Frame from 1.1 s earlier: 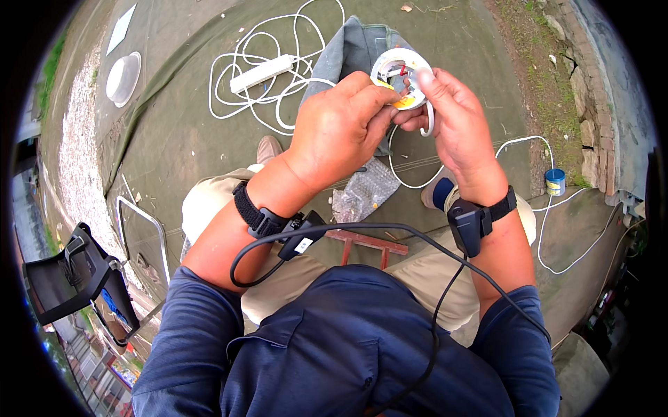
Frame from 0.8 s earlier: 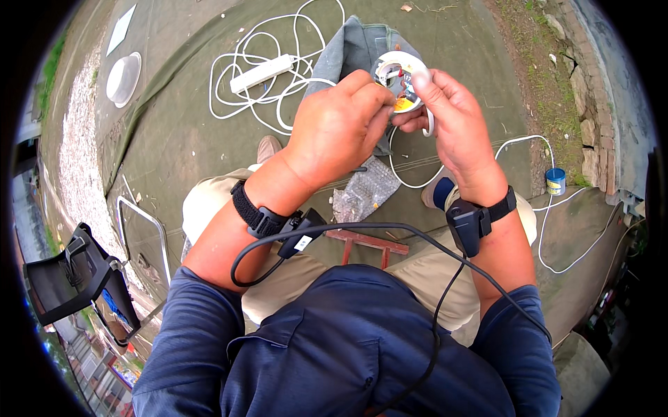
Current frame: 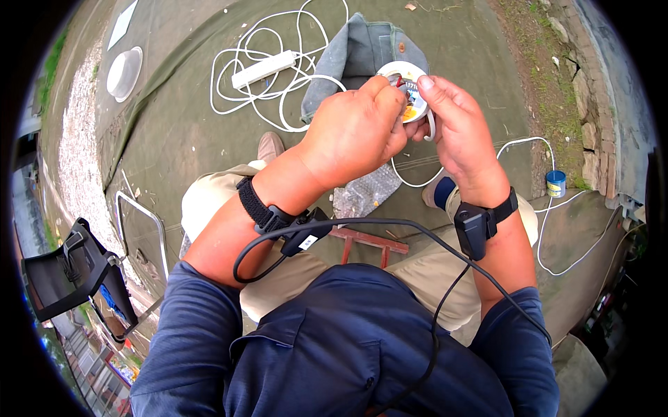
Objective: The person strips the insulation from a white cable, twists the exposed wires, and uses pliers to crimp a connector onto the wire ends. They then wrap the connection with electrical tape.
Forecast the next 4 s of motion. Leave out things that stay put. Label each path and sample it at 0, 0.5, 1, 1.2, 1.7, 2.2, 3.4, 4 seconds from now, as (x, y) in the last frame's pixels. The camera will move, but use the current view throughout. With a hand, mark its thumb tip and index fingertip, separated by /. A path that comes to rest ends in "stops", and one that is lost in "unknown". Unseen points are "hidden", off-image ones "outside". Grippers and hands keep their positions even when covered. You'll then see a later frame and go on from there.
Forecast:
white tape roll: (403, 91) (411, 84) (408, 82) (404, 84) (398, 74) (387, 88) stops
white cable with connector: (431, 126) (438, 124) (435, 123) (432, 125) (434, 102) (430, 98) (433, 119) (431, 120)
left hand: (392, 120)/(392, 107) (396, 115)/(401, 101) (389, 110)/(394, 100) (387, 110)/(389, 103) (375, 76)/(368, 79) (380, 91)/(370, 65) (375, 88)/(377, 62) (373, 90)/(375, 60)
right hand: (426, 77)/(404, 91) (431, 73)/(411, 87) (421, 73)/(404, 83) (416, 78)/(402, 86) (401, 96)/(404, 79) (412, 112)/(406, 60) (432, 87)/(402, 75) (425, 100)/(403, 73)

